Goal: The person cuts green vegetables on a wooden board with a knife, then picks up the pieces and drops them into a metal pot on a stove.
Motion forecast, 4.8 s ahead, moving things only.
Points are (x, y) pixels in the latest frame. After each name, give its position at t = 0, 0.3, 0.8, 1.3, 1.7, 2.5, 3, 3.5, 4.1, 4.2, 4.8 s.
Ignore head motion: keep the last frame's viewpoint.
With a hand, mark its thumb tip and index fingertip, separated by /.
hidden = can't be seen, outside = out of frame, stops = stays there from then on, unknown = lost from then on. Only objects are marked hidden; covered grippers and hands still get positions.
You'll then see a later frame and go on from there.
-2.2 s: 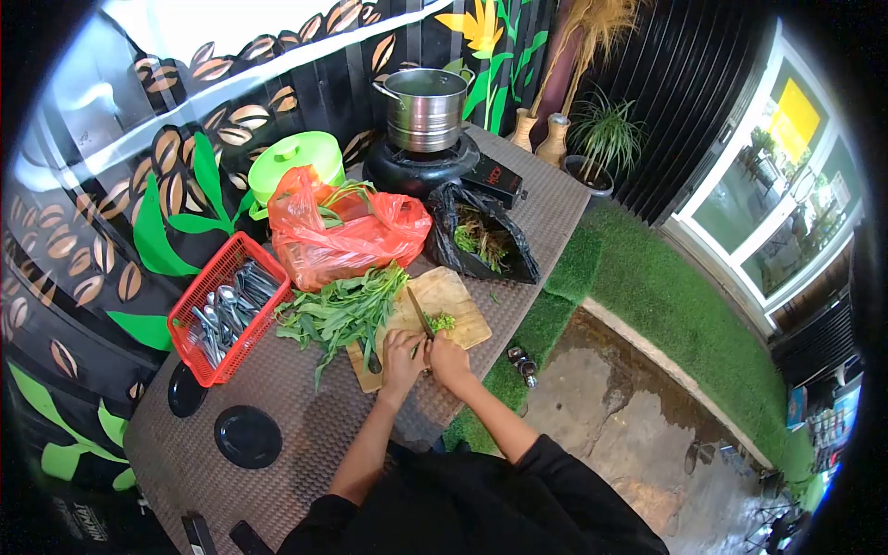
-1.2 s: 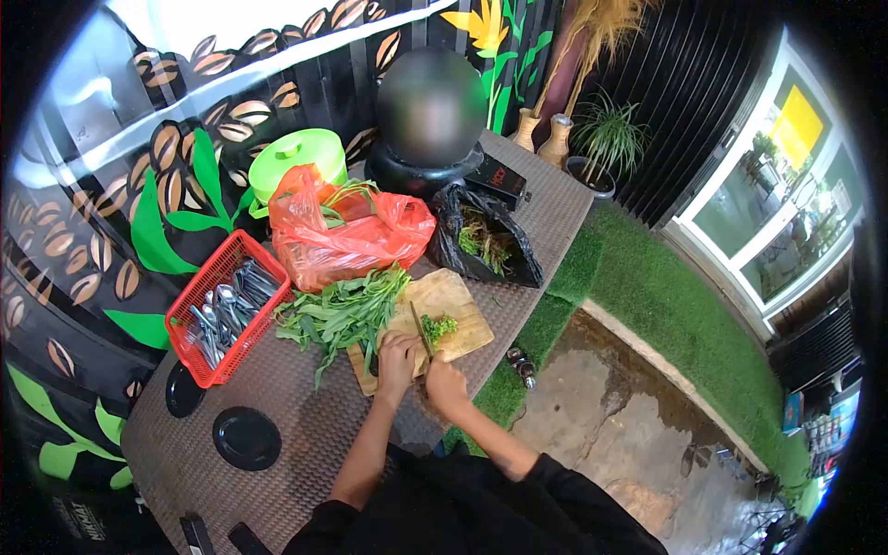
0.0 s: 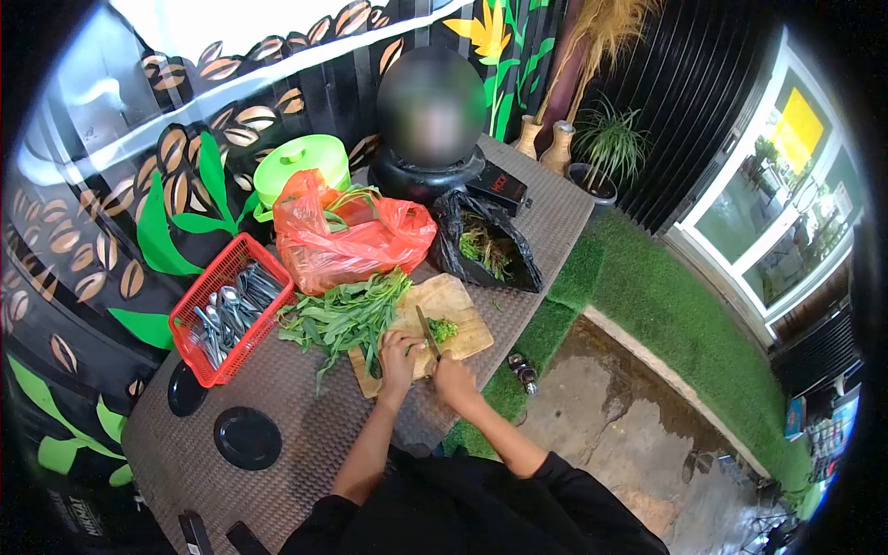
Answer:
right hand: (440, 363)/(447, 362) (434, 354)/(446, 351) (428, 361)/(440, 362) (436, 353)/(447, 357) (429, 353)/(442, 354) (424, 361)/(436, 362) (425, 350)/(436, 353) (423, 362)/(435, 360) (436, 352)/(448, 354) (436, 360)/(447, 360) (433, 349)/(441, 348)

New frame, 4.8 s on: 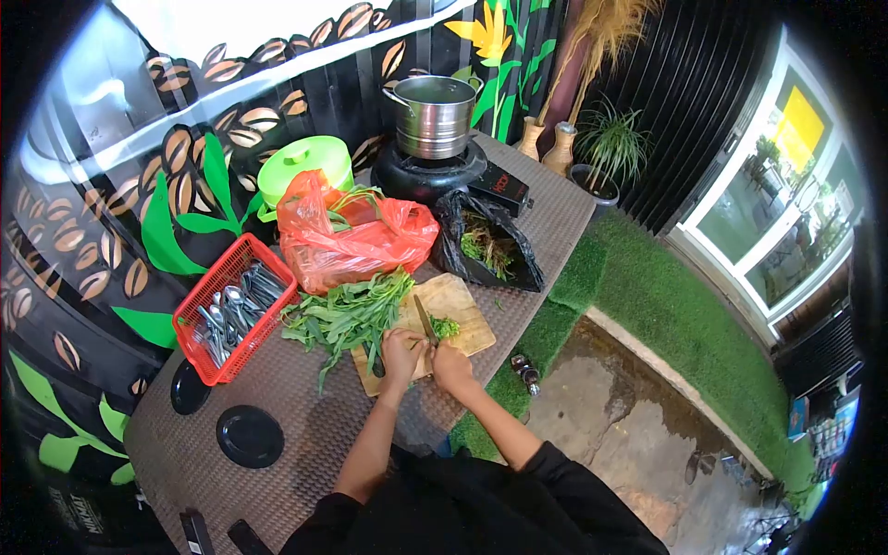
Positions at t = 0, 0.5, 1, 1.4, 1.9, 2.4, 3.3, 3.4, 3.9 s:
kitchen knife with black handle: (426, 325) (422, 326) (423, 333) (421, 334) (419, 326) (429, 336) (469, 320) (470, 323) (450, 334)
left hand: (423, 338)/(420, 334) (423, 340)/(418, 337) (418, 340)/(415, 337) (416, 340)/(414, 338) (415, 341)/(411, 338) (417, 334)/(415, 331) (436, 353)/(424, 314) (436, 349)/(429, 312) (442, 343)/(440, 318)
right hand: (435, 347)/(443, 346) (430, 350)/(440, 352) (427, 356)/(438, 358) (424, 361)/(437, 365) (422, 350)/(436, 353) (439, 355)/(451, 356) (476, 342)/(486, 341) (478, 342)/(488, 345) (461, 350)/(468, 353)

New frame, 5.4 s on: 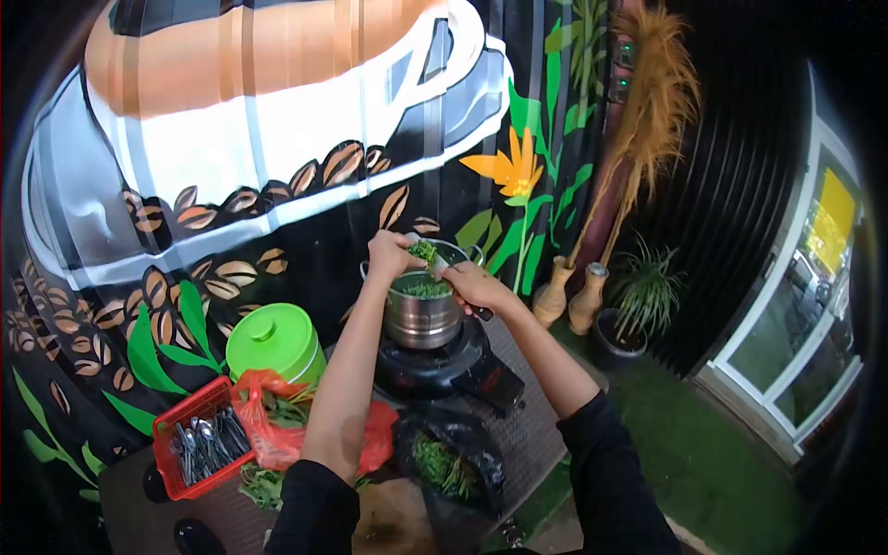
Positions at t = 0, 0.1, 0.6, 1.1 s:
pile of chopped green vegetables: (423, 251) (427, 248) (430, 288) (430, 288)
left hand: (423, 262)/(410, 242) (429, 259)/(417, 241) (410, 278)/(412, 270) (421, 273)/(419, 271)

